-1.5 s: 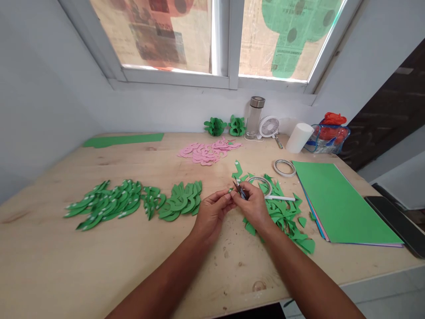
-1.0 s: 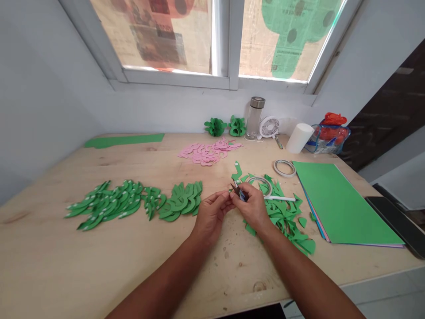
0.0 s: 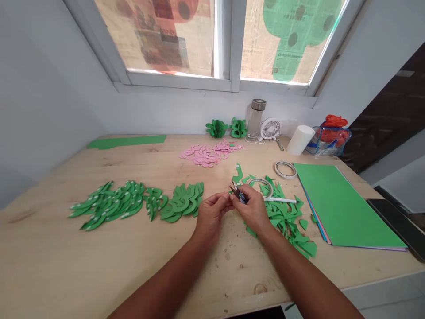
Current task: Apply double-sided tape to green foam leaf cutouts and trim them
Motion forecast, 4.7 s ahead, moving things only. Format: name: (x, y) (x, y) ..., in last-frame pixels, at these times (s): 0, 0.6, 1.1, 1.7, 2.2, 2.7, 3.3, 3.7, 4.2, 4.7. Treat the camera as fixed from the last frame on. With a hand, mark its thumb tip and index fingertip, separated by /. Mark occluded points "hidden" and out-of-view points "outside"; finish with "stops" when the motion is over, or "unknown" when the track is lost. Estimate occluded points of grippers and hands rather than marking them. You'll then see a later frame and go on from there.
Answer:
green foam leaf cutout: (236, 180) (236, 180) (236, 181) (236, 181) (236, 181) (232, 181) (234, 182) (233, 184) (225, 186) (218, 188)
small blue-handled scissors: (240, 194) (239, 194) (239, 195) (240, 195) (239, 195) (251, 191) (247, 192) (246, 193) (240, 199) (238, 200)
left hand: (231, 196)/(231, 197) (230, 195)/(231, 195) (229, 195)/(230, 196) (228, 195)/(230, 197) (230, 195)/(229, 196) (225, 193)/(224, 195) (231, 196)/(223, 183) (235, 199)/(233, 191) (227, 193)/(229, 187) (223, 189)/(222, 182)
right hand: (232, 197)/(233, 200) (232, 197)/(231, 200) (232, 196)/(231, 200) (232, 196)/(231, 201) (232, 197)/(232, 202) (240, 187)/(240, 187) (235, 192)/(239, 199) (233, 192)/(239, 200) (227, 199)/(235, 207) (226, 203)/(237, 210)

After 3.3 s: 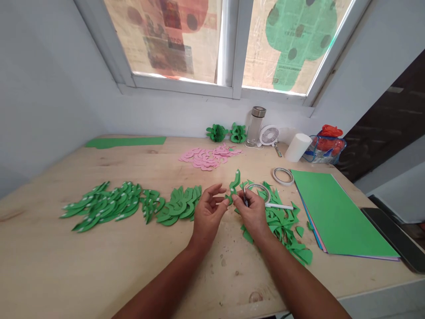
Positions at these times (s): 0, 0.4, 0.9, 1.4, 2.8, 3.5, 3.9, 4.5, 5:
green foam leaf cutout: (233, 187) (232, 189) (224, 191) (217, 193) (221, 198) (221, 198) (223, 203) (218, 202) (218, 202)
small blue-handled scissors: (245, 198) (245, 198) (238, 204) (236, 205) (238, 198) (237, 199) (237, 201) (232, 201) (231, 210)
left hand: (230, 201)/(222, 188) (234, 204)/(232, 196) (226, 197)/(228, 192) (223, 193)/(221, 187) (226, 198)/(224, 193) (222, 195)/(215, 185) (228, 198)/(227, 192) (224, 196)/(224, 199) (224, 197)/(223, 201)
right hand: (233, 197)/(237, 204) (232, 197)/(237, 205) (225, 203)/(233, 212) (225, 208)/(235, 215) (229, 201)/(232, 203) (228, 203)/(232, 204) (228, 204)/(229, 203) (228, 203)/(224, 199) (232, 202)/(226, 204)

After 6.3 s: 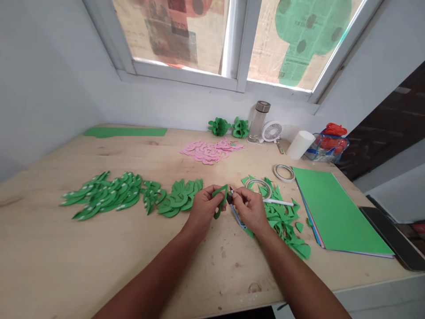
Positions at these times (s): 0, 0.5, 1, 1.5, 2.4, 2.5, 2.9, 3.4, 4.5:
right hand: (235, 196)/(231, 203) (234, 196)/(231, 203) (234, 195)/(231, 202) (233, 195)/(234, 194) (232, 195)/(234, 198) stops

